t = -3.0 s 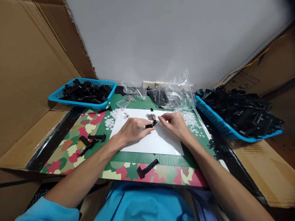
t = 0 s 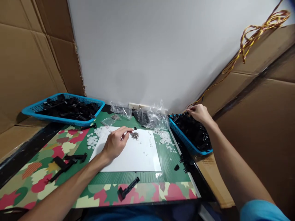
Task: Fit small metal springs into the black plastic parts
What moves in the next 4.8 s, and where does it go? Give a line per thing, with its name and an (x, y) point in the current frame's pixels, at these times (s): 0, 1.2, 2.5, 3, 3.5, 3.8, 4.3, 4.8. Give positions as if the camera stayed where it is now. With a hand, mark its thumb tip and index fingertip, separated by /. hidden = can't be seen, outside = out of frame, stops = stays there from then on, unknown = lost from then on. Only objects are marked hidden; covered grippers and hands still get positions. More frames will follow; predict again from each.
black plastic part: (129, 188) (127, 182) (128, 125) (130, 128) (136, 136) (136, 145) (138, 147) (137, 149)
left hand: (128, 133)/(133, 131) (126, 133)/(131, 134) (126, 123)/(126, 126) (128, 125)/(128, 129) (134, 130)/(135, 135) (136, 132)/(137, 142) (138, 134)/(138, 145) (139, 135)/(138, 145)
right hand: (186, 110)/(188, 112) (133, 184)/(131, 177) (142, 142)/(142, 141) (141, 143)/(142, 144) (143, 136)/(144, 137) (140, 140)/(140, 140) (138, 140)/(138, 140) (138, 141)/(136, 142)

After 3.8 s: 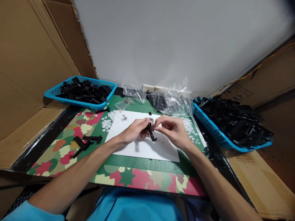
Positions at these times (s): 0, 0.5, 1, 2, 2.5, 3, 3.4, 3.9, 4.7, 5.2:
black plastic part: (151, 132) (153, 135) (152, 137) (156, 130) (155, 132) (152, 134) (152, 134) (151, 133) (149, 114) (117, 95)
left hand: (151, 118)/(152, 129) (154, 121)/(154, 132) (155, 122)/(154, 132) (154, 133)/(153, 129) (153, 135)/(151, 136) (154, 136)/(152, 138) (149, 133)/(150, 137) (146, 132)/(151, 136) (147, 116)/(144, 112) (112, 92)/(113, 95)
right hand: (155, 127)/(156, 128) (154, 127)/(154, 128) (153, 129)/(151, 129) (157, 131)/(156, 133) (162, 120)/(158, 128) (156, 123)/(155, 131) (155, 124)/(156, 133) (155, 124)/(157, 133) (171, 114)/(169, 124) (138, 121)/(138, 122)

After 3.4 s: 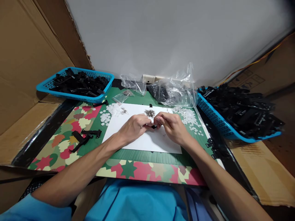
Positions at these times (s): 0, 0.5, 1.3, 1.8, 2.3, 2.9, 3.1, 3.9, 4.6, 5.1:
black plastic part: (153, 126) (152, 126) (149, 106) (114, 85) (118, 89) (137, 97) (149, 105) (152, 108) (153, 117) (152, 117)
left hand: (150, 126)/(151, 130) (147, 125)/(151, 129) (147, 108)/(144, 104) (107, 83)/(110, 86) (113, 87)/(114, 89) (143, 104)/(143, 103) (152, 111)/(153, 113) (154, 115)/(154, 119) (154, 116)/(150, 120) (154, 116)/(150, 122)
right hand: (156, 117)/(157, 126) (157, 117)/(158, 125) (174, 105)/(171, 116) (138, 114)/(138, 115) (131, 114)/(130, 116) (152, 105)/(152, 108) (153, 108)/(153, 110) (155, 112)/(154, 114) (159, 114)/(159, 117) (157, 115)/(157, 117)

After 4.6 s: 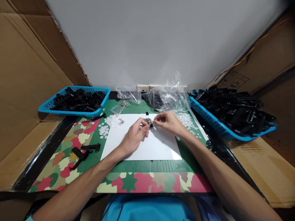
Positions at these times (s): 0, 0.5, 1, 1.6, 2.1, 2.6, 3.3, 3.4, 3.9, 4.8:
thin metal pick tool: (158, 120) (156, 121) (156, 122) (156, 122) (156, 121) (156, 123) (155, 123) (156, 122) (159, 111) (154, 122)
right hand: (155, 121)/(155, 124) (154, 122)/(153, 124) (153, 124)/(154, 125) (154, 124)/(154, 125) (155, 121)/(153, 123) (154, 124)/(153, 126) (155, 124)/(155, 127) (155, 123)/(155, 125) (158, 111)/(156, 120) (153, 123)/(157, 128)

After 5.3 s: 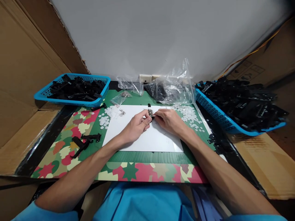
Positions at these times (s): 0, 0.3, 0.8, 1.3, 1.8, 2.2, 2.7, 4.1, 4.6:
black plastic part: (151, 118) (151, 119) (151, 118) (151, 118) (151, 118) (151, 118) (151, 118) (152, 119) (148, 113)
thin metal pick tool: (156, 115) (156, 116) (158, 113) (158, 114) (157, 115) (157, 116) (161, 103) (162, 102) hidden
left hand: (155, 117)/(147, 122) (154, 116)/(147, 122) (154, 117)/(147, 122) (154, 118)/(147, 122) (154, 118)/(147, 121) (154, 117)/(147, 121) (155, 118)/(148, 122) (152, 115)/(148, 120) (145, 108)/(143, 110)
right hand: (156, 116)/(155, 120) (156, 116)/(158, 122) (156, 114)/(158, 118) (156, 116)/(157, 118) (156, 116)/(156, 119) (156, 116)/(155, 121) (162, 105)/(158, 113) (160, 104)/(158, 113) (156, 113)/(154, 111)

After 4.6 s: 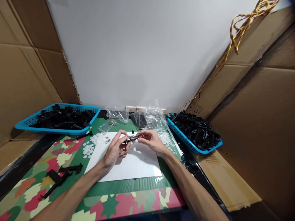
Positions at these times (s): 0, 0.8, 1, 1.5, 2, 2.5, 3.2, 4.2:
black plastic part: (131, 139) (186, 115) (184, 116) hidden hidden hidden hidden hidden
black plastic part: hidden hidden hidden hidden hidden (105, 117) (129, 141) (135, 145)
left hand: (128, 135)/(127, 137) (129, 141)/(133, 142) (128, 140)/(132, 142) (104, 121)/(106, 120) (87, 125)/(89, 124) (102, 116)/(101, 114) (126, 135)/(127, 134) (133, 142)/(133, 139)
right hand: (137, 139)/(136, 137) (185, 117)/(190, 118) (181, 117)/(188, 117) (150, 131)/(147, 132) (145, 139)/(143, 141) (139, 145)/(139, 146) (140, 142)/(140, 144) (138, 140)/(138, 141)

